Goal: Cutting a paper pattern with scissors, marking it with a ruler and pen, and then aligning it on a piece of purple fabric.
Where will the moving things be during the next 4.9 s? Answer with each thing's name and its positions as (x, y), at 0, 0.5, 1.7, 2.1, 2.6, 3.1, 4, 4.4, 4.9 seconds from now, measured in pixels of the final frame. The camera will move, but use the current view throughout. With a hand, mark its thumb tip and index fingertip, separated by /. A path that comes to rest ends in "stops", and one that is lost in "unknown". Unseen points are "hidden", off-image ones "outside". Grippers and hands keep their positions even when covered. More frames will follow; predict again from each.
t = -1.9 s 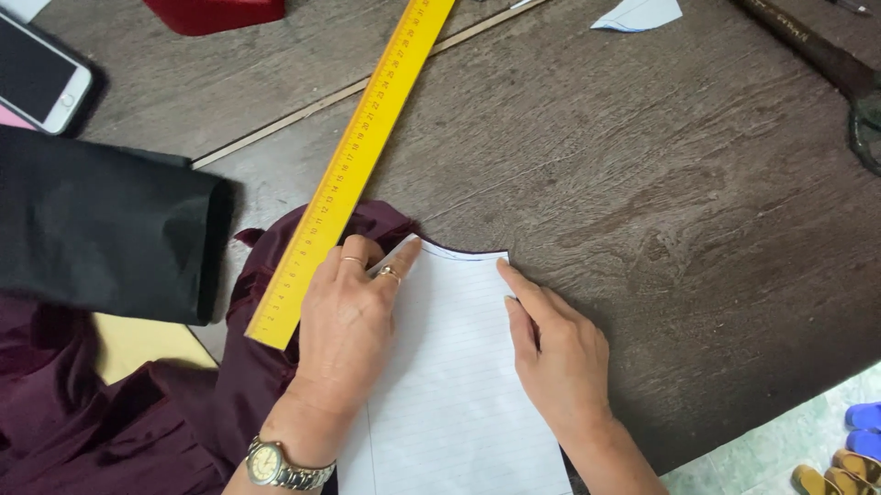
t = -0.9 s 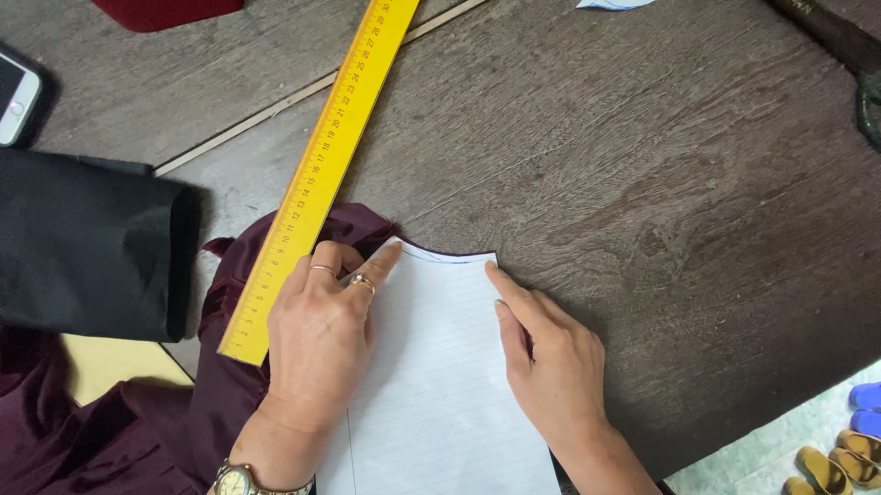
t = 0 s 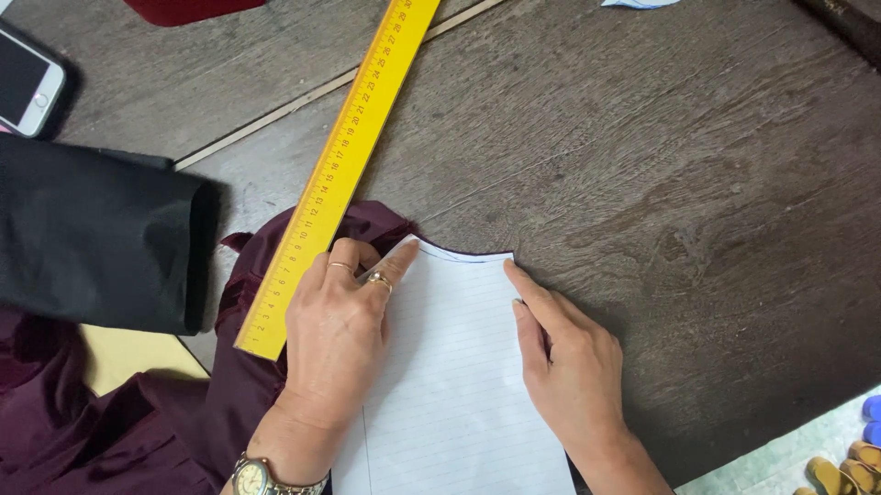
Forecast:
left hand: (374, 282)/(410, 241) (372, 278)/(402, 233) (391, 257)/(391, 238) (391, 263)/(400, 254) (399, 301)/(399, 257) (392, 290)/(402, 249) (401, 296)/(413, 253) (404, 281)/(404, 254) (402, 283)/(406, 244)

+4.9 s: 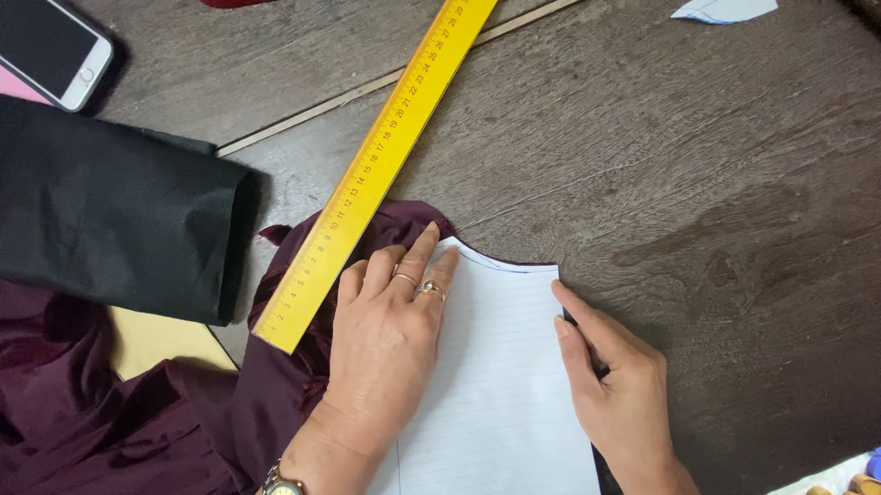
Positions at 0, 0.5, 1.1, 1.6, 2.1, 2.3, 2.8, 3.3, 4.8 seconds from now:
left hand: (443, 289)/(450, 249) (440, 294)/(447, 249) (443, 292)/(448, 250) (454, 289)/(450, 250) (455, 295)/(448, 250) (455, 295)/(448, 250) (454, 298)/(448, 252) (457, 303)/(449, 251) (480, 318)/(484, 276)

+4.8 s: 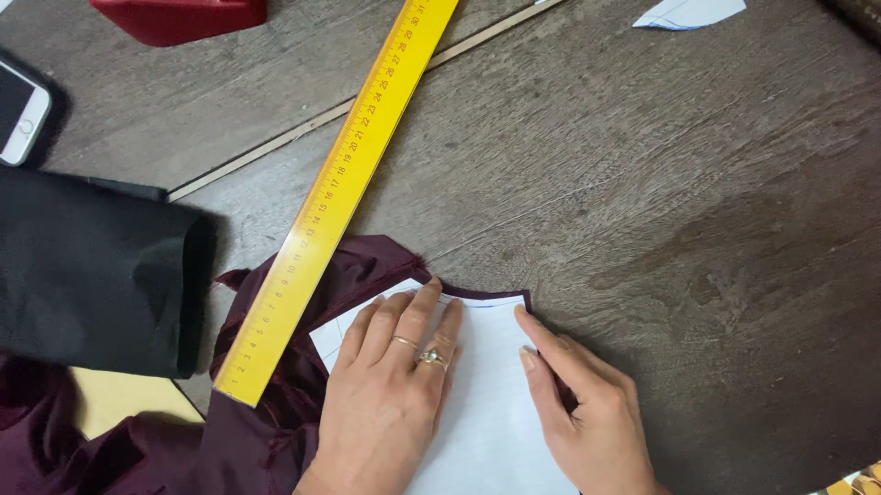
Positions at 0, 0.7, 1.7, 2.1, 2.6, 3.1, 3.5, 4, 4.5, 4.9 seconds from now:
white paper pattern piece: (463, 415) (452, 417) (450, 417) (458, 417) (461, 415) (460, 415) (461, 414) (457, 412) (453, 410) (443, 406)
left hand: (455, 347)/(457, 302) (440, 337)/(429, 298) (440, 339)/(431, 297) (433, 336)/(424, 293) (408, 289)/(402, 272) (413, 292)/(405, 275) (406, 291)/(406, 276) (401, 284)/(406, 274) (401, 286)/(401, 278) (343, 345)/(330, 325)
right hand: (527, 358)/(519, 315) (530, 354)/(526, 312) (534, 351)/(527, 310) (540, 349)/(529, 311) (542, 349)/(531, 311) (540, 345)/(532, 308) (539, 343)/(530, 305) (534, 345)/(528, 305) (536, 354)/(527, 315) (535, 357)/(520, 318)

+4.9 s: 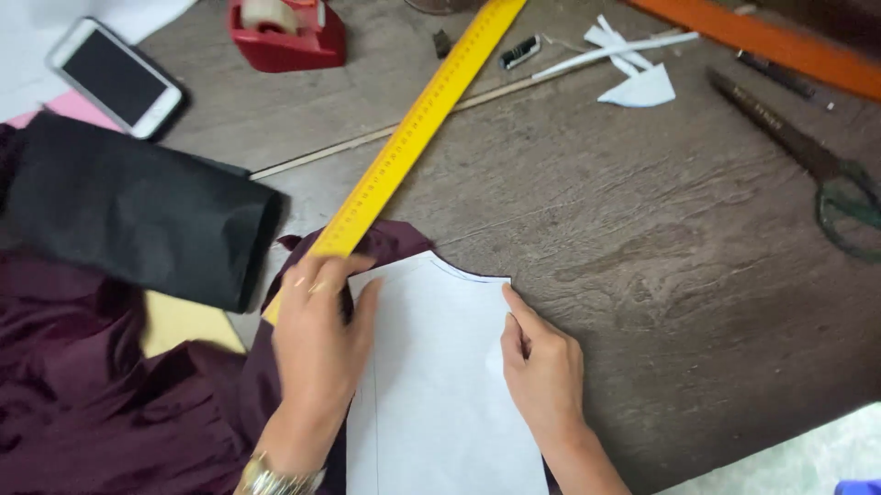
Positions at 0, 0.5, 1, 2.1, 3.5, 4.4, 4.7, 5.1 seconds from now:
white paper pattern piece: (431, 385) (446, 416) (459, 414) (612, 230) stops
bunch of white paper scraps: (632, 71) (632, 71) (632, 71) (632, 71) (570, 84) (567, 107) (590, 124) (639, 108)
small white paper strip: hidden hidden hidden hidden outside (625, 24) (654, 29) (651, 103)
left hand: (374, 283)/(367, 267) (355, 409)/(352, 383) (561, 443)/(524, 380) (487, 340)/(479, 322) (525, 96)/(569, 123) (553, 87)/(580, 111) (547, 79)/(576, 121) (607, 85)/(628, 128)
right hand: (513, 324)/(505, 292) (514, 319)/(503, 285) (550, 296)/(503, 286) (697, 9)/outside (644, 86)/(636, 85) (625, 39)/(619, 36) (651, 40)/(637, 39) (635, 150)/(634, 139)

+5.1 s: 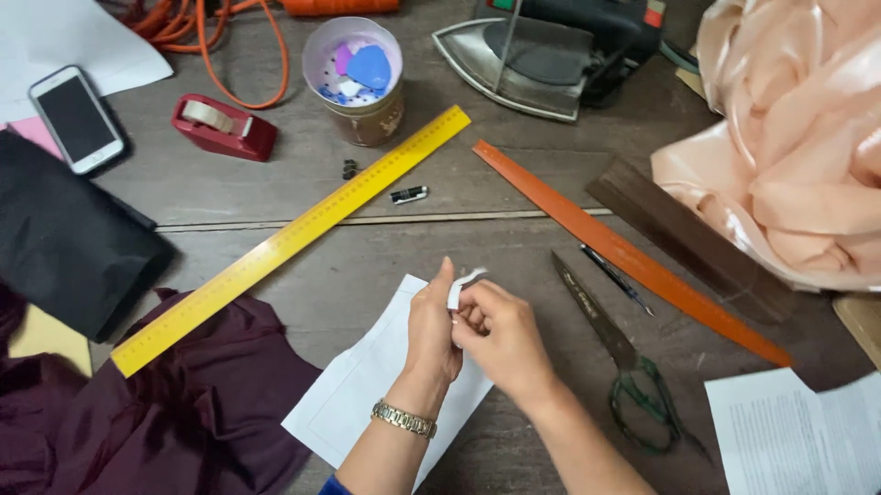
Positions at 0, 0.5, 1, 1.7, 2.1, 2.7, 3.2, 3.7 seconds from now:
bunch of white paper scraps: (461, 289) (467, 340) (498, 339) (405, 257) (405, 258) (404, 259) (405, 281) (282, 323)
black pen: (615, 278) (615, 278) (615, 278) (608, 275) (558, 211) (484, 244) (456, 279) (323, 318)
black and silver pen cap: (409, 195) (409, 195) (409, 195) (409, 195) (422, 194) (408, 239) (407, 256) (278, 311)
left hand: (448, 259)/(452, 300) (448, 281)/(443, 334) (498, 298)/(491, 329) (413, 233)/(403, 237) (416, 209)/(405, 196) (394, 221)/(400, 247) (392, 239)/(393, 249) (237, 283)/(281, 304)
right hand: (455, 319)/(455, 311) (480, 367)/(480, 350) (498, 361)/(498, 357) (614, 294)/(615, 272) (537, 213)/(535, 205) (496, 245)/(483, 237) (453, 285)/(444, 263) (304, 324)/(303, 316)

